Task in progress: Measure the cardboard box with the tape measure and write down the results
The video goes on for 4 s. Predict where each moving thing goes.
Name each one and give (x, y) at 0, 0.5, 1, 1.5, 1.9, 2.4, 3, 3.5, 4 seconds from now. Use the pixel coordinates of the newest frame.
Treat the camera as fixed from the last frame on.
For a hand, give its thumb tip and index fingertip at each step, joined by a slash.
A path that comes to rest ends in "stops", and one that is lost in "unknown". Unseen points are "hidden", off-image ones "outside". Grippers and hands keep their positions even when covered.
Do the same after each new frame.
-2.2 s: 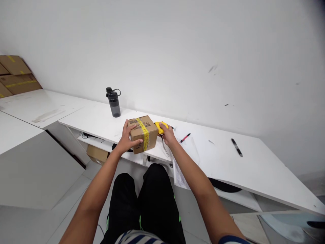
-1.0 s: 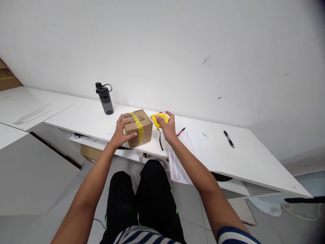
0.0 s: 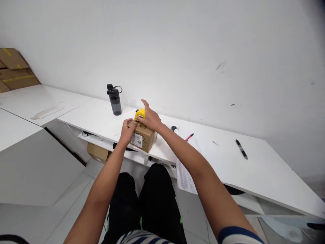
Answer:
small cardboard box with yellow tape: (144, 136) (144, 137) (144, 133) (143, 137) (143, 130) (143, 125) stops
yellow tape measure: (141, 115) (136, 116) (164, 126) (140, 116) (164, 114) (233, 158) (233, 155) stops
red pen: (189, 138) (189, 138) (189, 138) (189, 138) (189, 138) (189, 138) (192, 134) (206, 129) (205, 138)
left hand: (135, 122)/(132, 118) (136, 123)/(136, 119) (136, 123)/(136, 119) (135, 122)/(135, 119) (133, 121)/(132, 118) (169, 139)/(170, 131) (177, 154)/(178, 149) stops
right hand: (137, 117)/(142, 100) (134, 119)/(135, 103) (161, 131)/(163, 114) (138, 120)/(140, 102) (158, 117)/(169, 100) (229, 152)/(235, 153) (200, 137)/(195, 132) (198, 126)/(197, 126) (194, 135)/(193, 139)

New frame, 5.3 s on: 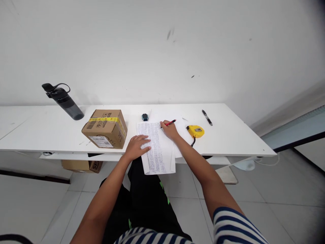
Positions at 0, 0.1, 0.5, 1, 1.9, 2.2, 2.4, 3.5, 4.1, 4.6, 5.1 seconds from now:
small cardboard box with yellow tape: (105, 128) (105, 128) (105, 128) (105, 128) (105, 128) (105, 128) (107, 132) (115, 138) (114, 134) (113, 134) (107, 139)
yellow tape measure: (196, 131) (196, 131) (196, 131) (196, 131) (193, 133) (192, 134) (191, 133) (87, 122) (120, 122) (108, 121) (89, 116)
red pen: (169, 123) (169, 123) (169, 123) (170, 123) (149, 127) stops
left hand: (150, 147)/(151, 141) (150, 147)/(151, 141) (150, 147)/(151, 141) (150, 148)/(150, 141) (127, 149)/(130, 143) (88, 131)/(78, 127) (90, 131)/(92, 128) (98, 131)/(92, 124) (99, 130)/(95, 124) (98, 130)/(94, 124) (101, 141)/(87, 136)
right hand: (161, 123)/(164, 128) (161, 123)/(164, 128) (162, 123)/(166, 128) (162, 122)/(167, 128) (188, 124)/(194, 118) (193, 132)/(204, 134) (188, 131)/(197, 132) (92, 124)/(88, 110) (124, 125)/(121, 112) (113, 125)/(110, 111) (90, 119)/(94, 104)

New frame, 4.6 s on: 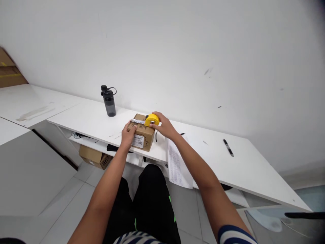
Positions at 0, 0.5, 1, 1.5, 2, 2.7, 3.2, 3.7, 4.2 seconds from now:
small cardboard box with yellow tape: (142, 133) (139, 135) (141, 137) (140, 134) (141, 134) (141, 136) (135, 135) (133, 138) (145, 140)
yellow tape measure: (152, 120) (139, 113) (135, 115) (153, 124) (159, 129) (133, 117) (151, 114) (138, 122) (136, 121)
left hand: (135, 125)/(132, 120) (139, 134)/(126, 128) (133, 125)/(128, 117) (133, 125)/(131, 120) (134, 125)/(132, 120) (132, 124)/(130, 120) (121, 133)/(122, 127) (115, 129)/(120, 131) (135, 130)/(130, 123)
right hand: (150, 125)/(151, 113) (136, 115)/(140, 105) (134, 119)/(135, 110) (150, 128)/(151, 118) (157, 133)/(160, 123) (133, 122)/(132, 109) (148, 118)/(154, 110) (136, 125)/(140, 115) (135, 126)/(134, 114)

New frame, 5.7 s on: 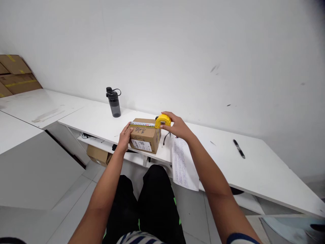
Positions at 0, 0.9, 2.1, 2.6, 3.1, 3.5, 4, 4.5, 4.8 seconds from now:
small cardboard box with yellow tape: (145, 136) (148, 141) (149, 140) (151, 131) stops
yellow tape measure: (163, 121) (142, 123) (147, 123) (148, 119) stops
red pen: (183, 135) (183, 135) (183, 135) (181, 134) (203, 139) (200, 141) stops
left hand: (132, 128)/(130, 122) (138, 130)/(135, 123) (138, 130)/(135, 123) (137, 129)/(135, 123) (147, 133)/(141, 124) (179, 161)/(180, 153) (178, 161)/(179, 153) unknown
right hand: (162, 126)/(161, 114) (142, 128)/(141, 115) (149, 120)/(152, 118) (188, 133)/(185, 131) (195, 133)/(195, 134) (191, 136)/(188, 142) stops

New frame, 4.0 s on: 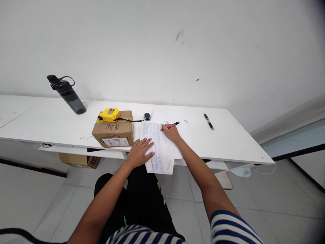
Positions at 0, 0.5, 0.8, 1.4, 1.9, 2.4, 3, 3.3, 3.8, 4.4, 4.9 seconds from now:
red pen: (171, 125) (172, 126) (172, 126) (172, 126) (172, 126) (174, 126) (174, 127) (172, 128) (157, 125) stops
right hand: (163, 125)/(162, 131) (163, 125)/(162, 131) (164, 125)/(163, 131) (164, 126)/(163, 131) (164, 125)/(164, 131) (167, 122)/(165, 128) (167, 122)/(165, 126) (164, 124)/(165, 124) stops

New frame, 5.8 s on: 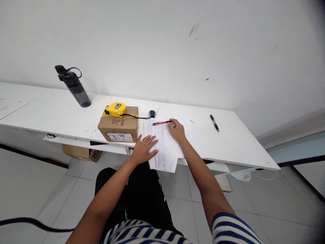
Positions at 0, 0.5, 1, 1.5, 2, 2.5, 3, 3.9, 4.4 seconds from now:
yellow tape measure: (116, 109) (116, 109) (116, 109) (116, 109) (116, 109) (116, 109) (103, 112) (145, 116) (119, 115)
red pen: (162, 123) (162, 123) (162, 123) (163, 123) (164, 128) (151, 138) stops
right hand: (169, 124)/(169, 120) (169, 124)/(169, 120) (169, 124)/(169, 120) (171, 123)/(171, 119) (172, 122)/(171, 120) (151, 114)/(151, 109) (98, 117)/(99, 106) (140, 122)/(137, 111) (114, 120)/(112, 106)

